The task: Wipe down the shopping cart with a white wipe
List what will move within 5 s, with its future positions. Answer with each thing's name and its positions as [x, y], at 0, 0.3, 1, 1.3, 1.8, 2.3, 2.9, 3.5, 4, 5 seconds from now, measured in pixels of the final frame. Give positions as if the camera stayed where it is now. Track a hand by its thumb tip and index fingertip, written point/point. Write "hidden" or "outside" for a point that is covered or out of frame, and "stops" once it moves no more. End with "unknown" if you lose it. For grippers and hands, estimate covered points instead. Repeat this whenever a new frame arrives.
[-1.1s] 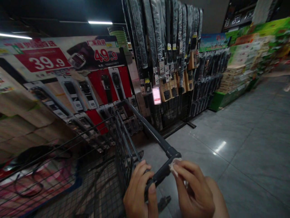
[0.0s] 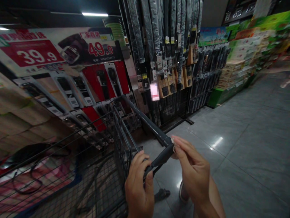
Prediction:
white wipe: [174, 146] [175, 148] [173, 155] [162, 173] [167, 165] [173, 165] [164, 168] [156, 174] [171, 145] [145, 173]
black wire shopping cart: [85, 170] [86, 170] [91, 165] [90, 167] [89, 171] [86, 177] [83, 178] [75, 185] [68, 190] [61, 204]
left hand: [148, 173]/[151, 163] [148, 172]/[151, 162] [149, 171]/[152, 162] [148, 171]/[151, 162] [149, 170]/[152, 163] [148, 174]/[152, 162] [142, 182]/[147, 177] [142, 183]/[147, 177] [143, 183]/[147, 178] [134, 195]/[137, 186]
right hand: [179, 148]/[176, 140] [176, 152]/[177, 143] [175, 152]/[172, 145] [167, 163]/[162, 161] [170, 155]/[166, 152] [178, 161]/[173, 157] [167, 161]/[161, 164] [155, 178]/[151, 176] [177, 151]/[173, 142] [155, 178]/[143, 172]

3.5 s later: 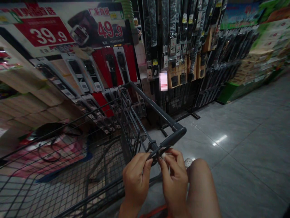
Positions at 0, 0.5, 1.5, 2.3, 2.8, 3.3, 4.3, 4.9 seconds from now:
white wipe: [163, 156] [183, 129] [155, 151] [146, 156] [132, 174] [157, 153] [162, 158] [153, 160]
black wire shopping cart: [92, 154] [85, 158] [80, 168] [77, 167] [72, 168] [78, 161] [82, 160] [93, 149]
left hand: [150, 161]/[154, 157] [150, 161]/[154, 158] [142, 170]/[145, 164] [140, 169]/[141, 163] [131, 180]/[135, 168] [130, 178]/[130, 169] [138, 173]/[140, 165] [145, 163]/[146, 156]
right hand: [162, 159]/[158, 156] [188, 134]/[184, 126] [164, 157]/[153, 150] [151, 162]/[143, 154] [145, 181]/[133, 175] [157, 160]/[153, 154] [163, 164]/[163, 157] [152, 166]/[151, 162]

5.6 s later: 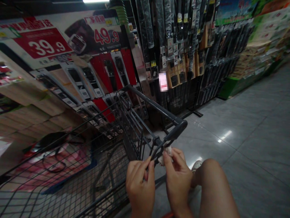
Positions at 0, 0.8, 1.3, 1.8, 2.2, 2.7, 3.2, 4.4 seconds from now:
white wipe: [165, 155] [166, 161] [165, 159] [168, 152] [166, 156] [171, 153] [179, 148] [165, 145]
black wire shopping cart: [99, 160] [99, 163] [100, 161] [99, 161] [97, 161] [93, 164] [90, 167] [89, 167]
left hand: [152, 163]/[152, 159] [152, 163]/[152, 159] [151, 162]/[151, 159] [151, 162]/[152, 159] [151, 164]/[152, 160] [150, 164]/[152, 160] [150, 164]/[152, 160] [130, 173]/[128, 164]
right hand: [166, 154]/[164, 151] [167, 158]/[166, 158] [163, 159]/[161, 161] [169, 144]/[165, 146] [166, 150]/[164, 157] [172, 152]/[169, 147] [179, 149]/[177, 145] [167, 150]/[164, 145]

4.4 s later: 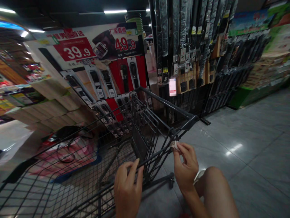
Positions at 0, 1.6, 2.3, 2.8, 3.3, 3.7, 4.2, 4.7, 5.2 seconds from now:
white wipe: [174, 146] hidden [154, 133] [148, 132] [146, 139] [143, 153] [148, 124] [127, 140] [134, 137]
black wire shopping cart: [108, 156] [100, 152] [99, 152] [99, 153] [98, 154] [95, 155] [93, 157] [90, 160] [89, 160]
left hand: [142, 167]/[140, 160] [136, 138]/[136, 139] [137, 135]/[137, 135] [137, 135]/[137, 136] [137, 135]/[136, 139] [137, 136]/[137, 140] [132, 142]/[132, 137] [115, 157]/[116, 150] [114, 157]/[116, 150]

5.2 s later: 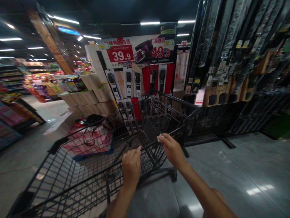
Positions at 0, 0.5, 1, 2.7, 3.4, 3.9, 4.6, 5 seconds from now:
white wipe: [160, 138] [176, 133] [159, 145] [167, 132] [174, 123] [179, 117] [175, 119] [175, 122]
black wire shopping cart: [120, 148] [119, 149] [121, 149] [127, 136] hidden hidden [133, 135] [127, 141]
right hand: [164, 141]/[156, 138] [175, 137]/[172, 133] [160, 148]/[158, 146] [172, 133]/[164, 132] unknown

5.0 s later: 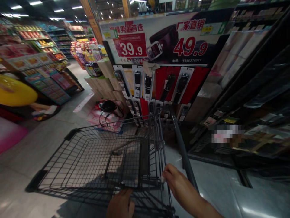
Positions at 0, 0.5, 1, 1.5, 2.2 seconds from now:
white wipe: [163, 178] [164, 168] [165, 166] [168, 193] [164, 157]
left hand: [128, 200]/[133, 192] [132, 203]/[133, 205] [132, 201]/[134, 205] stops
right hand: [170, 178]/[162, 181] [169, 168]/[162, 172] [168, 167]/[161, 170] [171, 193]/[164, 194] [165, 157]/[162, 157]

